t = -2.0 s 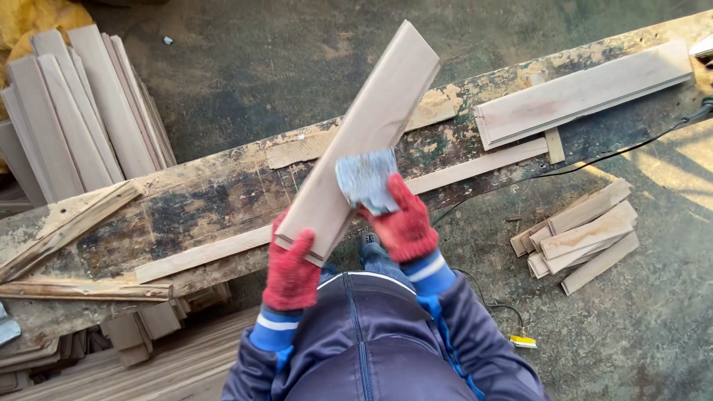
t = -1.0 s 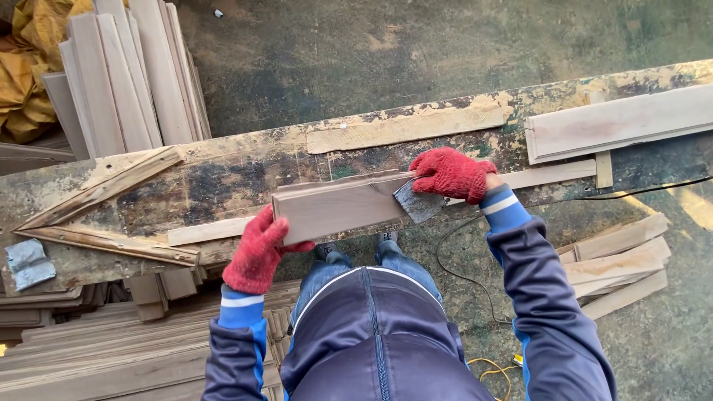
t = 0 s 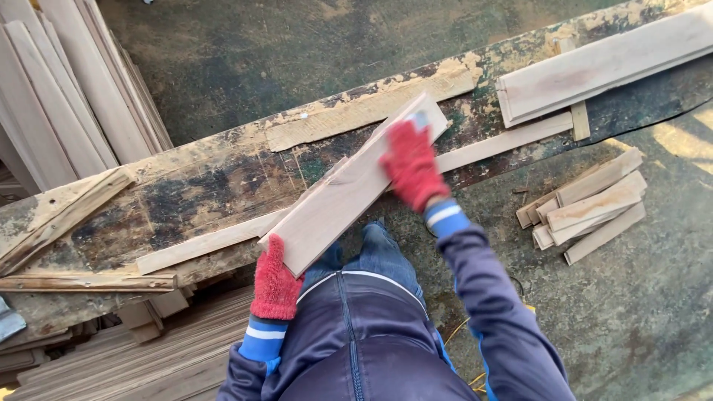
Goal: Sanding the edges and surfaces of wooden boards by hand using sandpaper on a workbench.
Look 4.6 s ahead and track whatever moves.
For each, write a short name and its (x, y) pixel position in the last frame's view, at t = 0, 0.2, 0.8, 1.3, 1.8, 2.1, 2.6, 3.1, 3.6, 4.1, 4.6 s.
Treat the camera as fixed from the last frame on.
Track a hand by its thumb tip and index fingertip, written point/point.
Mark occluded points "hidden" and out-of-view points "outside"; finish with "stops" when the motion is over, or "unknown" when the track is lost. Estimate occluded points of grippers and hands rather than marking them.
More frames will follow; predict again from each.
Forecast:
short pale wooden board: (354, 185) (349, 187) (347, 191) (351, 200) (349, 200) (347, 200) (342, 200) (323, 197) stops
folded blue-grey sandpaper: (414, 125) (377, 155) (322, 187) (353, 170) (319, 194) (427, 118) (425, 141) (405, 153) (334, 182) (317, 202) (316, 197)
left hand: (287, 257)/(278, 237) (294, 236)/(278, 231) (299, 267)/(286, 248) (296, 256)/(278, 250) (296, 254)/(279, 250) (292, 255)/(276, 251) (293, 247)/(273, 240) (272, 206)/(247, 195) (278, 200)/(251, 183) stops
right hand: (379, 162)/(386, 130) (338, 207)/(350, 163) (315, 244)/(310, 198) (336, 232)/(338, 182) (323, 253)/(311, 206) (394, 155)/(403, 123) (416, 177)/(409, 155) (403, 185)/(398, 163) (354, 216)/(326, 205) (339, 216)/(313, 211) (324, 222)/(304, 211)

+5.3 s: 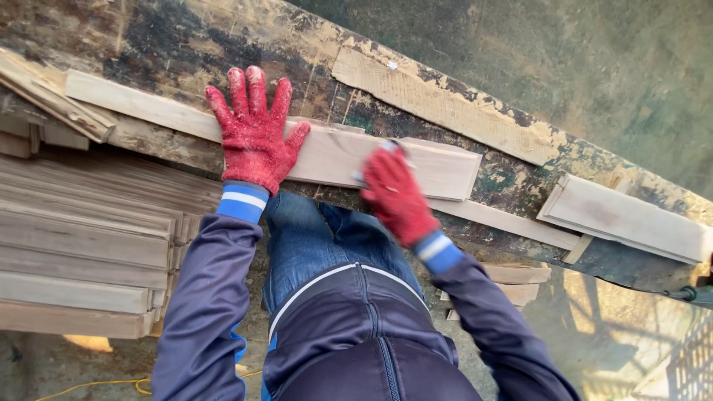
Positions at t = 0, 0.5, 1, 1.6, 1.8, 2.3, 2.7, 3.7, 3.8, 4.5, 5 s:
short pale wooden board: (359, 158) (362, 158) (362, 161) (370, 160) (365, 160) (364, 154) (364, 156) (317, 157) (314, 159) (314, 159) (322, 155)
folded blue-grey sandpaper: (383, 157) (349, 146) (347, 154) (351, 145) (464, 170) (454, 178) (362, 151) (416, 158) (394, 158) (350, 145) (429, 142)
left hand: (306, 124)/(282, 76) (308, 124)/(287, 76) (308, 125)/(286, 78) (315, 128)/(292, 88) (313, 127)/(289, 87) (314, 125)/(290, 84) (314, 126)/(291, 84) (282, 113)/(242, 71) stops
right hand: (362, 189)/(357, 162) (335, 183)/(330, 155) (324, 187)/(320, 158) (329, 180)/(335, 153) (428, 182)/(439, 162) (420, 183)/(430, 169) (327, 182)/(329, 162) (411, 198)/(397, 180) (393, 202)/(377, 183) (349, 201)/(330, 172) (393, 203)/(404, 157)

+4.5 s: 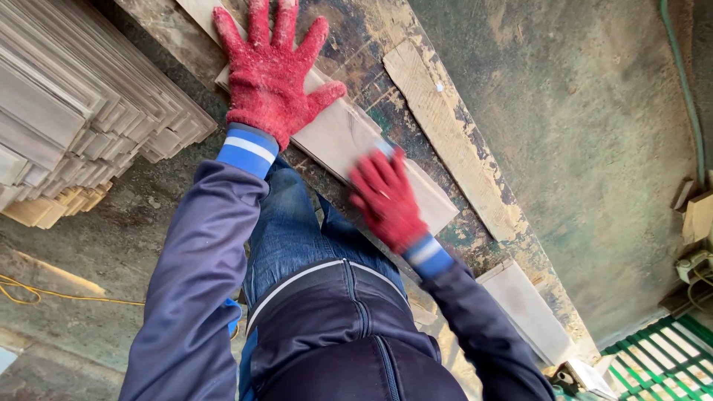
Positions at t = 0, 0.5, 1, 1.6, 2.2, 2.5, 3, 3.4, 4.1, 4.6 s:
folded blue-grey sandpaper: (382, 154) (453, 192) (450, 196) (449, 197) (441, 204) (392, 149) (393, 179) (303, 45) (333, 101) (302, 81)
left hand: (340, 87)/(319, 17) (342, 84)/(320, 13) (340, 78)/(319, 4) (338, 78)/(317, 4) (334, 75)/outside (317, 56)/outside (255, 89)/(235, 63) (253, 85)/(244, 73) (247, 83)/(235, 74) (250, 83)/(238, 74)
right hand: (351, 203)/(350, 169) (394, 228)/(421, 190) (395, 232)/(423, 193) (389, 236)/(415, 196) (378, 237)/(408, 198) (340, 201)/(362, 156) (323, 211)/(363, 175) (250, 108)/(279, 59) (283, 135)/(319, 99) (245, 127)/(277, 86)

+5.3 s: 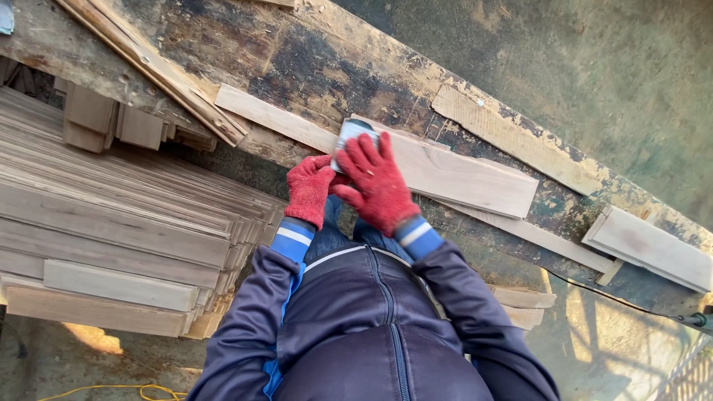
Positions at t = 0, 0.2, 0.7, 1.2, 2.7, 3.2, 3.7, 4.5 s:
short pale wooden board: (435, 173) (434, 170) (436, 172) (434, 172) (436, 174) (446, 176) (442, 174) (462, 169)
folded blue-grey sandpaper: (354, 139) (407, 161) (395, 159) (422, 166) (467, 162) (530, 190) (492, 169) (531, 184)
left hand: (327, 170)/(329, 161) (331, 168)/(332, 160) (333, 170)/(334, 162) (332, 171)/(332, 163) (324, 170)/(319, 162) (333, 169)/(328, 162) (334, 166)/(330, 137) (434, 155)/(426, 117)
right hand: (332, 197)/(343, 159) (379, 208)/(387, 174) (372, 203)/(376, 174) (393, 204)/(398, 179) (428, 200)/(445, 171) (486, 221)/(497, 197) (464, 200)/(469, 176) (482, 199)/(504, 180)

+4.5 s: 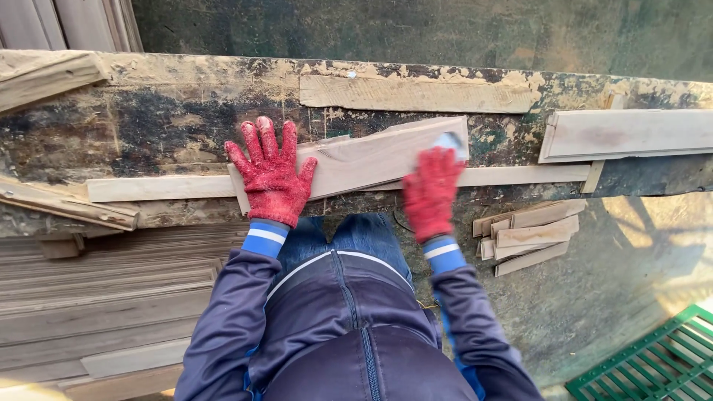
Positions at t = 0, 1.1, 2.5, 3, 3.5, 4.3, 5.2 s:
short pale wooden board: (351, 165) (348, 167) (346, 169) (344, 169) (341, 176) (341, 189) (336, 205)
folded blue-grey sandpaper: (448, 146) (397, 155) (447, 142) (453, 146) (451, 150) (352, 184) hidden
left hand: (315, 162)/(289, 126) (310, 163)/(284, 128) (304, 164)/(276, 130) (302, 162)/(273, 129) (290, 166)/(251, 131) (255, 203)/(249, 199) (262, 237)/(243, 223)
right hand: (400, 180)/(414, 153) (375, 188)/(377, 162) (411, 172)/(422, 151) (413, 173)/(426, 152) (429, 187)/(437, 157) (344, 213)/(343, 197) (404, 154)/(411, 135)

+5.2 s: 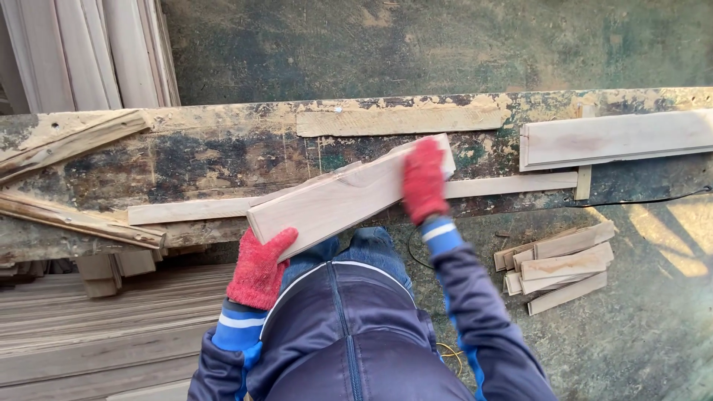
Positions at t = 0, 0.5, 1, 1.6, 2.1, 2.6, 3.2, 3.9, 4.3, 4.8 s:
folded blue-grey sandpaper: hidden hidden (395, 170) hidden hidden hidden (448, 170) (453, 155) (455, 155) hidden
left hand: (294, 230)/(278, 222) (291, 242)/(270, 227) (294, 240)/(273, 226) (292, 233)/(272, 222) (291, 256)/(288, 230) (288, 266)/(284, 234) (287, 239)/(266, 225) (294, 238)/(274, 226) (292, 237)/(272, 226) (294, 251)/(288, 226)
right hand: (413, 164)/(417, 147) (404, 161)/(413, 138) (381, 180)/(390, 150) (416, 190)/(417, 164) (434, 177)/(442, 159) (409, 158)/(413, 133) (413, 180)/(417, 163) (427, 175)/(430, 160) (431, 174)/(438, 158) (434, 165)/(442, 150)

